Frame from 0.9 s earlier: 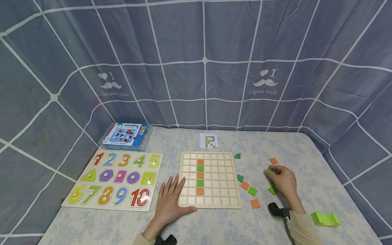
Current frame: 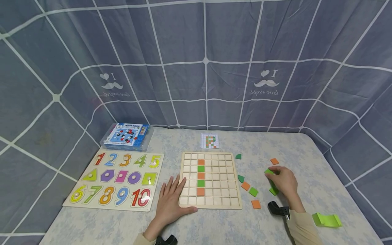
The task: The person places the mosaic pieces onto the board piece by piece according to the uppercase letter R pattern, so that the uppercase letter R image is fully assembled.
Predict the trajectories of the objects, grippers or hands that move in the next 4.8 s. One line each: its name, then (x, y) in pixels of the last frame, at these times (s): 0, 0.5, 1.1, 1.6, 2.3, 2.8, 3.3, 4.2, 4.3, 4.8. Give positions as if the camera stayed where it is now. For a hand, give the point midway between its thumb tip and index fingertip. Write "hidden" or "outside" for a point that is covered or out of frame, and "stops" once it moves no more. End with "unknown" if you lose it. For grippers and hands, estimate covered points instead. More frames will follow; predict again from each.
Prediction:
light green square tile: (269, 171) (268, 171) (232, 180) (203, 196) (200, 200) stops
right hand: (267, 173) (264, 171) (229, 182) (202, 198) (198, 201) (198, 200) (198, 201) (208, 191) (211, 189) (238, 181)

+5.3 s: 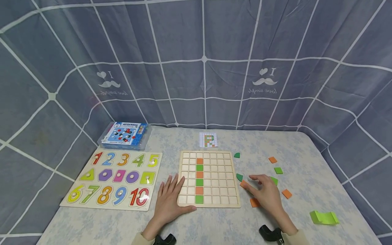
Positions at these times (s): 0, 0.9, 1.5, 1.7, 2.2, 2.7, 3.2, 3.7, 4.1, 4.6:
light green square tile: hidden (252, 189) (254, 189) (254, 189) (254, 188) (253, 183) (230, 168) (210, 161) (206, 161) (206, 162)
right hand: (245, 182) (246, 188) (248, 190) (249, 190) (249, 190) (248, 186) (227, 172) (208, 161) stops

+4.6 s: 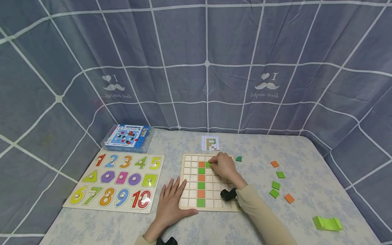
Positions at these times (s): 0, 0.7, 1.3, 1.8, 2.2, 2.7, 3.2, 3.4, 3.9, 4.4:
orange square tile: (275, 164) (275, 164) (275, 164) (275, 164) (275, 163) (274, 163) (274, 163) (274, 163) (272, 163) (244, 160)
right hand: (208, 164) (208, 163) (241, 148) (265, 152) (273, 159) (273, 164) (274, 164) (274, 165) (270, 164) (242, 161)

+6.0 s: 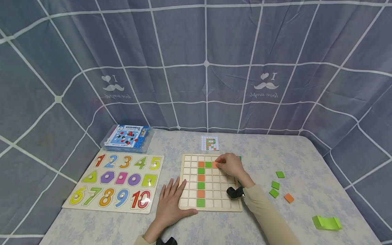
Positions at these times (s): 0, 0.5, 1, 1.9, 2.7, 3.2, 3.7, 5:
dark green quarter-circle tile: (239, 158) (239, 158) (239, 158) (239, 158) (238, 159) (238, 159) (240, 159) (224, 162)
right hand: (214, 164) (214, 164) (213, 165) (231, 155) (237, 158) (237, 159) (238, 161) (222, 165)

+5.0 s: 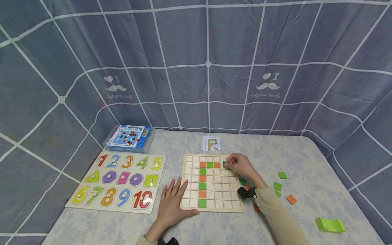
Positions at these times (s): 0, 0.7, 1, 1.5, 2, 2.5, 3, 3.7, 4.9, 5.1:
light green square tile: (283, 175) (283, 175) (283, 175) (283, 175) (283, 175) hidden hidden (283, 174) (280, 172) (274, 170)
right hand: (224, 165) (222, 166) (222, 166) (223, 167) (226, 166) (256, 159) (274, 164) (282, 174) (278, 175) (272, 173)

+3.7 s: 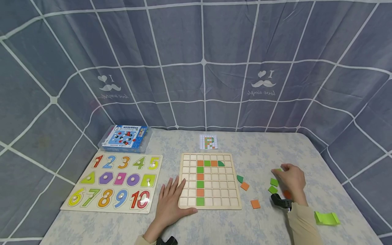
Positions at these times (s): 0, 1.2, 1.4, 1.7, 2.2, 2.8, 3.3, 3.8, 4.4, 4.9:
light green square tile: (279, 170) (276, 169) (270, 167) (251, 163) (225, 168) (222, 170) stops
right hand: (278, 170) (274, 172) (269, 170) (250, 166) (223, 170) (221, 168) (221, 170) (221, 170) (231, 168) (237, 171)

